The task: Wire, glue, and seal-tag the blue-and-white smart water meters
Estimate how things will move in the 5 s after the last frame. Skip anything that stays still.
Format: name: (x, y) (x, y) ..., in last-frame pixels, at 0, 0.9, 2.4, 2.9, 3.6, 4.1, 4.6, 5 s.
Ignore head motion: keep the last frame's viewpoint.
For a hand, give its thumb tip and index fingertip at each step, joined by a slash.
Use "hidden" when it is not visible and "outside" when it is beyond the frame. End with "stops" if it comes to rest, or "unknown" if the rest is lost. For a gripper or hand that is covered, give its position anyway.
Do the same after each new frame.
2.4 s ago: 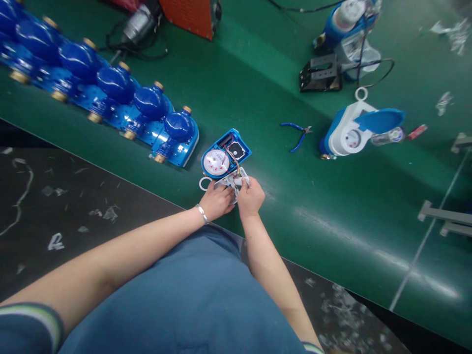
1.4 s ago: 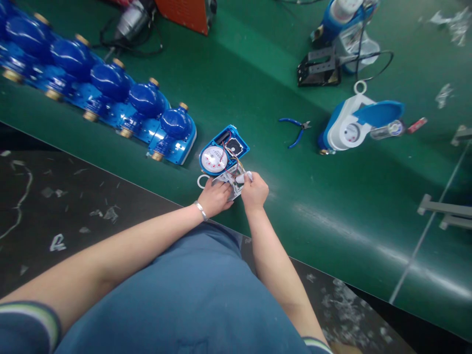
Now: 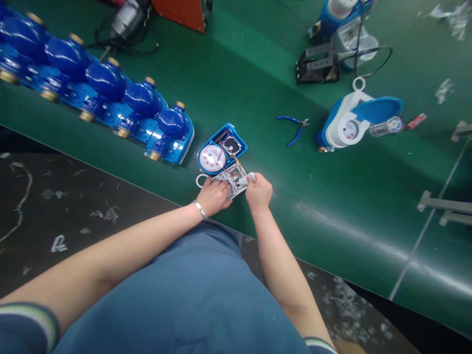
white glue tube: (251, 177) (247, 182) (265, 175) (260, 162) stops
left hand: (230, 200)/(230, 187) (230, 199)/(230, 187) (216, 158)/(217, 162) (232, 152)/(233, 155) (233, 153)/(232, 156) (233, 153)/(232, 156) (233, 153)/(232, 157) (230, 164)/(230, 168)
right hand: (249, 177)/(248, 178) (247, 183)/(246, 185) (272, 169)/(269, 171) (269, 160)/(264, 160) stops

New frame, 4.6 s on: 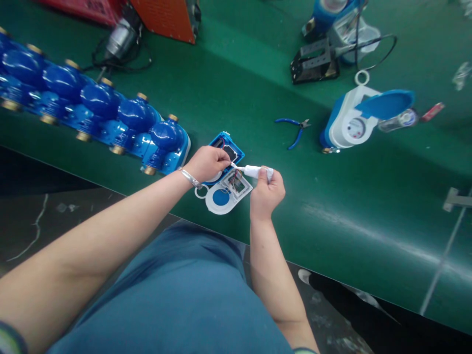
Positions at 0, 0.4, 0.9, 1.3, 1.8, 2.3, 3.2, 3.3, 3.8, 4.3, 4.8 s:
white glue tube: (256, 172) (254, 173) (250, 175) (252, 174) (250, 172) (248, 170) (249, 170) (244, 169) (251, 173) stops
left hand: (228, 163)/(228, 166) (226, 174)/(226, 178) (225, 176)/(224, 179) (225, 177)/(225, 180) (221, 178)/(222, 182) (222, 179)/(222, 183) (222, 179)/(222, 183) (222, 179)/(222, 184) (221, 178)/(223, 183) (223, 175)/(224, 179) (223, 175)/(224, 179)
right hand: (264, 168)/(260, 169) (263, 168)/(258, 170) (258, 170)/(254, 171) (258, 169)/(254, 170) (255, 167)/(251, 170) (251, 163)/(249, 169) (252, 163)/(250, 169) (251, 163)/(249, 169) (256, 165)/(253, 170) (261, 171)/(255, 173) (259, 169)/(253, 171)

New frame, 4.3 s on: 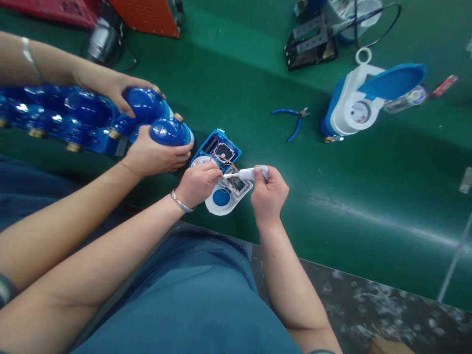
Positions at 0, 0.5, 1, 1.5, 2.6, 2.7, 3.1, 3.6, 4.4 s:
white glue tube: (250, 174) (250, 173) (259, 179) (256, 176) (249, 179) stops
left hand: (220, 175)/(222, 179) (219, 176)/(222, 179) (227, 170)/(227, 170) (227, 163)/(223, 163) (222, 164)/(216, 168) stops
right hand: (259, 169)/(253, 171) (256, 166)/(251, 169) (267, 175)/(262, 175) (266, 173)/(259, 173) (258, 180)/(252, 176) stops

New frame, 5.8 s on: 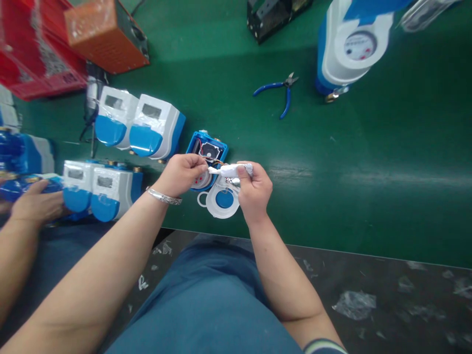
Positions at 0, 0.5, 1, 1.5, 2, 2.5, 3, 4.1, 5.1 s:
white glue tube: (234, 171) (243, 172) (244, 174) (242, 173) (236, 177) (237, 172) (236, 170) (274, 193) (291, 162)
open blue water meter with wired white cover: (212, 170) (214, 170) (213, 169) (210, 168) (208, 167) (210, 164) (206, 161) (204, 166) (200, 171)
left hand: (208, 167)/(206, 172) (210, 171)/(208, 174) (207, 180)/(207, 184) (208, 180)/(208, 184) (206, 175)/(206, 179) (207, 180)/(209, 183) (204, 180)/(209, 181) (217, 210)/(201, 180) (221, 214)/(210, 187)
right hand: (242, 165)/(237, 166) (249, 165)/(245, 167) (250, 166)/(246, 169) (247, 167)/(243, 168) (243, 177)/(238, 172) (244, 166)/(240, 166) (243, 164)/(239, 166) (282, 185)/(280, 190) (241, 175)/(242, 180)

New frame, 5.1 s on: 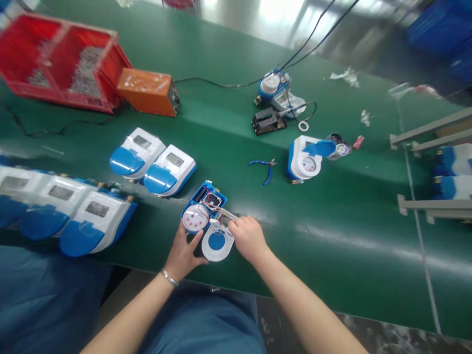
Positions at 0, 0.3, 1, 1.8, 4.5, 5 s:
white glue tube: (272, 221) (277, 214) (311, 240) (309, 212) hidden hidden
open blue water meter with wired white cover: (207, 217) (214, 209) (237, 129) (244, 108) stops
left hand: (204, 254)/(203, 228) (219, 241)/(211, 216) (253, 149)/(238, 127) (210, 189)/(206, 177) unknown
right hand: (235, 224)/(234, 227) (283, 208)/(279, 212) (315, 237)/(306, 239) (306, 222)/(300, 220) unknown

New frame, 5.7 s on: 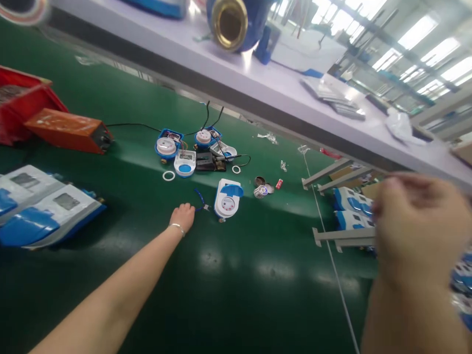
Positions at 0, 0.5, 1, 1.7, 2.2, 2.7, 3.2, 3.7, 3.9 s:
blue-handled cutting pliers: (200, 202) (222, 255) (237, 242) (238, 233) (234, 264) (236, 275) (233, 274) stops
white water meter with blue flip lid: (228, 199) (228, 199) (228, 199) (227, 199) (231, 210) stops
left hand: (193, 212)/(194, 212) (228, 266)/(226, 274) (222, 219)/(222, 221) (219, 223)/(219, 226) (220, 235)/(219, 236) (228, 233)/(225, 234) stops
right hand: (386, 180)/(382, 171) (219, 261)/(217, 253) (239, 248)/(232, 239) (238, 235)/(235, 236) (234, 264)/(232, 258) (238, 277)/(235, 270) (237, 275)/(234, 268) stops

